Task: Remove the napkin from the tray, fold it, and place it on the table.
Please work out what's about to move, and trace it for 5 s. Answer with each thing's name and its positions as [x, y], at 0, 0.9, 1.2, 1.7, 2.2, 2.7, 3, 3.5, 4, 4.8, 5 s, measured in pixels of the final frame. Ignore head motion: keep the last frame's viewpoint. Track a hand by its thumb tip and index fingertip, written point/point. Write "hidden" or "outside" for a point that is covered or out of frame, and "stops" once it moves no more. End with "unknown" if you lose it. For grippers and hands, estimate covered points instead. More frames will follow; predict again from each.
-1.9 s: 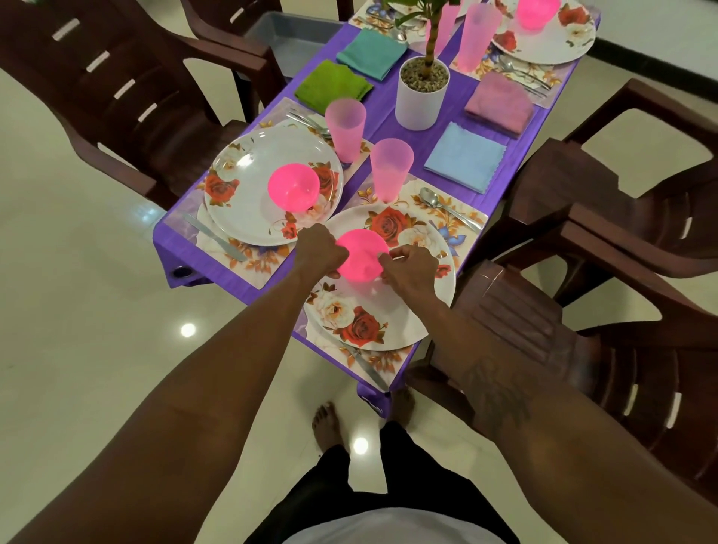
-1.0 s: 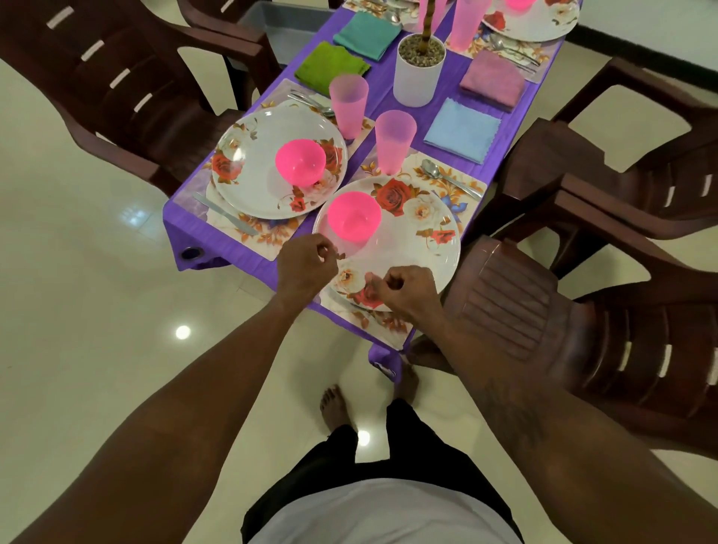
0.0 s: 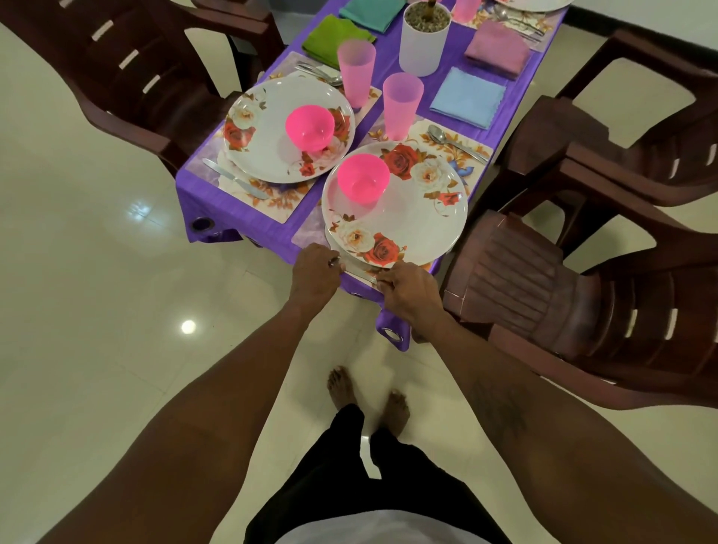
silver table knife: [359, 270] [394, 286] stops
silver spoon: [454, 142] [454, 142] [454, 142] [454, 142] [452, 139] [444, 137] [449, 129] [451, 129] stops
silver fork: hidden hidden hidden hidden hidden [476, 79] [496, 78] [496, 62] [506, 34] [529, 3] [529, 3]
left hand: [338, 263]/[334, 257] [328, 243]/[325, 246] [357, 219]/[358, 221] [409, 160]/[411, 162] [425, 148]/[427, 151] [428, 151]/[425, 150] [441, 162]/[442, 150] [452, 166]/[446, 156] [461, 153]/[446, 152] [454, 155]/[443, 158] [455, 154]/[442, 157]
right hand: [380, 282]/[382, 280] [415, 254]/[415, 253] [434, 224]/[435, 224] [469, 160]/[471, 159] [455, 140]/[458, 145] [449, 137]/[449, 144] [452, 127]/[455, 135] [451, 139]/[454, 133] [453, 139]/[454, 137] [468, 117]/[474, 110] [467, 125]/[472, 116]

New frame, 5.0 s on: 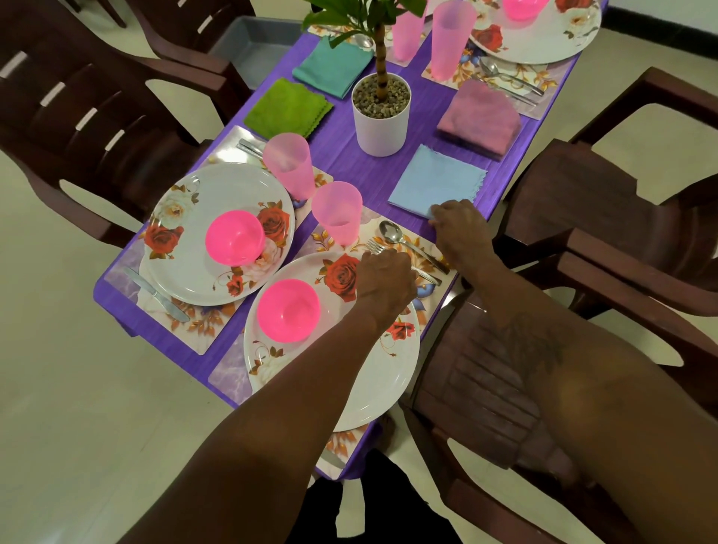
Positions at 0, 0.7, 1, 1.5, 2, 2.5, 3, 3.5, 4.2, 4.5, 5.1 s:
silver spoon: [409, 245] [409, 245] [409, 245] [406, 243] [405, 244] [394, 249] stops
light blue napkin: [436, 183] [439, 197] [439, 196] [441, 203] stops
pink plastic cup: [338, 212] [338, 212] [338, 212] [338, 212] [338, 212] [338, 212] [340, 207] [351, 204] stops
left hand: [410, 272]/[396, 271] [413, 274]/[394, 271] [412, 275]/[393, 272] [417, 281]/[395, 272] [411, 277]/[396, 270] [388, 272]/[381, 267] [316, 260]/[311, 263] [292, 256]/[292, 257] [172, 257]/[181, 253] [129, 258]/[140, 249] [116, 266]/[115, 262]
right hand: [431, 227]/[439, 214] [436, 244]/[442, 229] [432, 244]/[441, 230] [417, 260]/[428, 251] [420, 251]/[426, 248] [372, 234]/[389, 189] [335, 234]/[348, 218] [337, 242]/[351, 199] [262, 245]/[269, 233] [203, 275]/[209, 265] [184, 312]/[187, 312]

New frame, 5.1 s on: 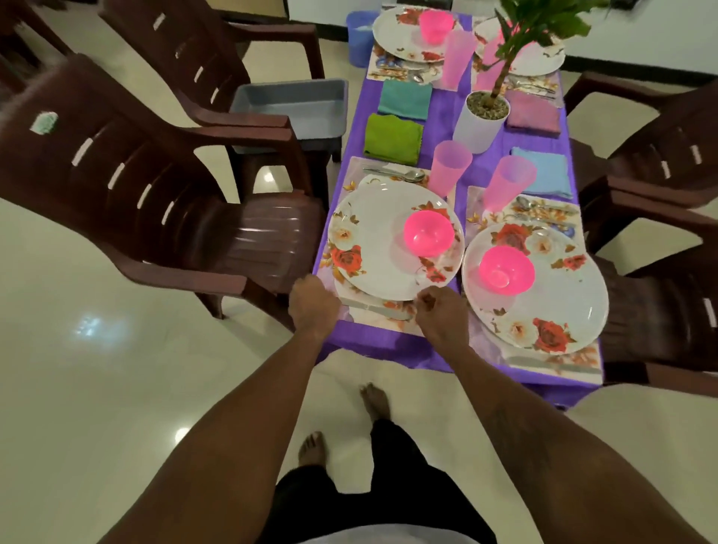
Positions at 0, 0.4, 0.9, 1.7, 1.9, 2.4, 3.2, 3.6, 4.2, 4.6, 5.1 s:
left hand: [330, 290]/[319, 290] [330, 305]/[314, 298] [333, 296]/[312, 298] [307, 307]/[294, 309] [304, 308]/[297, 310] [306, 311]/[298, 314] [303, 312]/[289, 311] [297, 312]/[285, 311] [299, 309]/[289, 316] [298, 308]/[288, 313] [296, 310]/[285, 308]
right hand: [421, 303]/[419, 304] [416, 329]/[438, 330] [428, 320]/[434, 330] [437, 330]/[441, 325] [432, 333]/[433, 332] [431, 334]/[432, 340] stops

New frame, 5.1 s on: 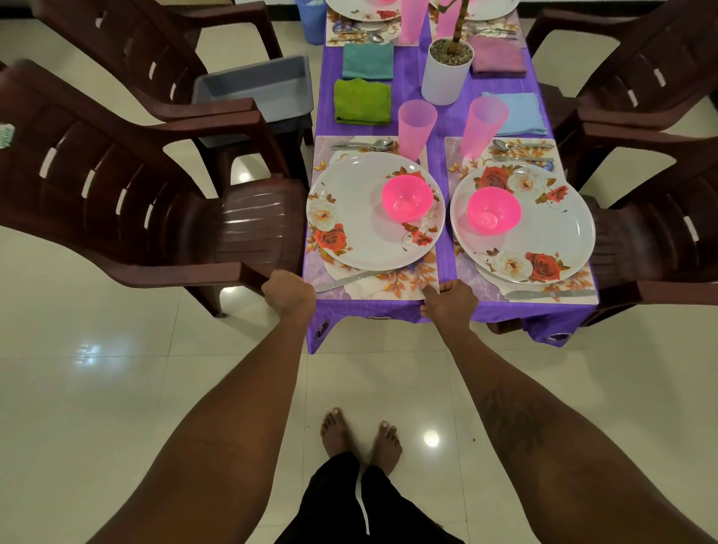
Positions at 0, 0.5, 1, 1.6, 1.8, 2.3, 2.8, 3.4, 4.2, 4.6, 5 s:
white rose-patterned plate: [376, 211] [375, 211] [375, 211] [374, 211] [375, 211] [372, 213] [367, 220] [364, 223] stops
silver table knife: [343, 280] [343, 280] [343, 280] [341, 281] [342, 283] [352, 284] [349, 291] [346, 293] [364, 295] stops
left hand: [296, 283]/[285, 284] [303, 264]/[304, 270] [330, 249]/[322, 255] [335, 252]/[325, 245] [336, 252]/[324, 247] [335, 253]/[320, 249] [328, 261]/[317, 259] [325, 264]/[312, 261] [295, 235]/[292, 233] [319, 180]/[323, 181] [333, 148]/[337, 153]
right hand: [425, 283]/[434, 293] [438, 258]/[439, 268] [421, 255]/[420, 262] [370, 296]/[358, 277] [369, 294]/[364, 282] [377, 294]/[373, 287] [371, 301]/[367, 294] [366, 303]/[362, 291] [404, 257]/[397, 250] [387, 183]/[381, 179] [380, 159]/[375, 163]

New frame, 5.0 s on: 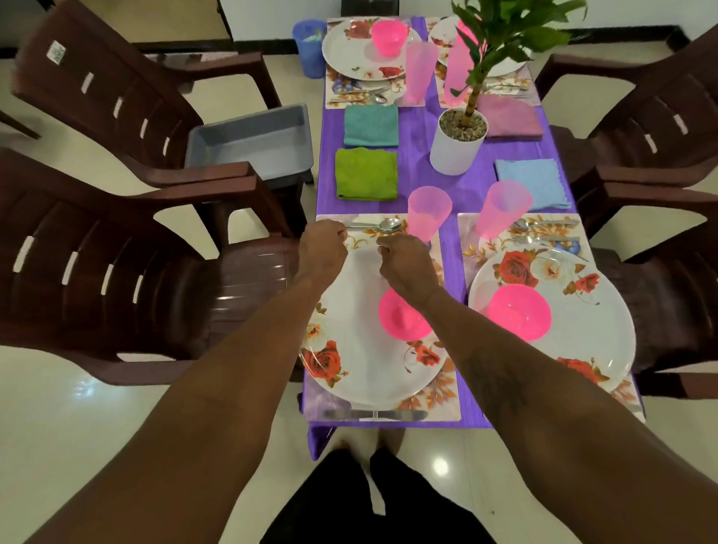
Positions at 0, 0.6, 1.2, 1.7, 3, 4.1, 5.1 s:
silver spoon: [375, 225] [378, 225] [365, 218] [369, 223] [350, 232] [350, 232] [356, 235]
silver fork: [369, 230] [374, 230] [379, 227] [356, 239] [351, 242] [347, 243] [355, 246]
lime green napkin: [367, 174] [367, 174] [367, 174] [367, 174] [367, 174] [350, 184] [350, 182]
left hand: [335, 243]/[340, 247] [351, 230]/[363, 230] [350, 221]/[350, 223] [351, 224]/[357, 220] [327, 190]/[328, 192] [322, 201]/[319, 201] [347, 245]/[346, 243]
right hand: [389, 256]/[382, 258] [375, 240]/[372, 244] [366, 243]/[366, 238] [370, 256]/[367, 252] [377, 231]/[370, 228] [368, 228]/[365, 226] [379, 244]/[376, 247]

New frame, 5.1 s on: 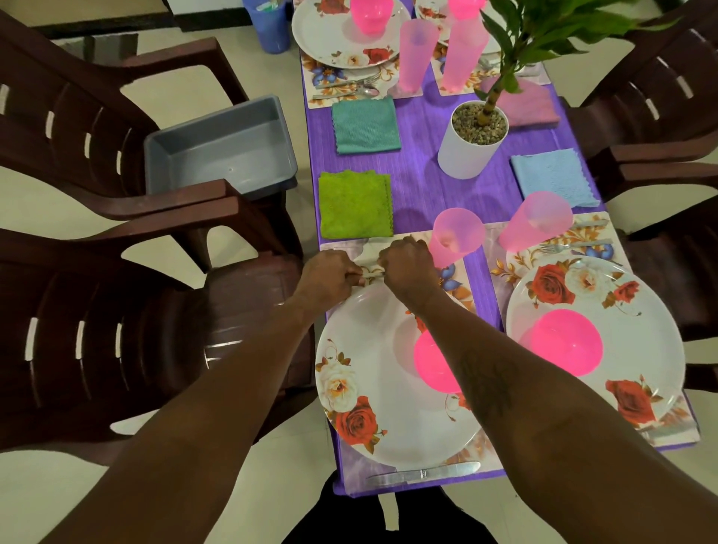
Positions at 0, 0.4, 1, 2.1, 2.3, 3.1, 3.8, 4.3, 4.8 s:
silver spoon: [368, 261] [363, 255] [363, 257] [386, 252] stops
silver fork: [370, 276] [367, 271] [368, 272] [394, 266] stops
left hand: [362, 278]/[360, 274] [354, 277]/[358, 275] [354, 275]/[358, 275] [414, 220]/[407, 234] [447, 218]/[426, 237] [448, 217]/[441, 222] [440, 226]/[418, 218] [408, 278]/[386, 246] [344, 331]/[329, 291]
right hand: [398, 271]/[393, 275] [390, 262]/[386, 266] [393, 262]/[388, 263] [443, 243]/[443, 231] [451, 252]/[471, 225] [447, 253]/[477, 212] [468, 253]/[497, 207] [444, 300]/[450, 249] [376, 345]/[389, 295]

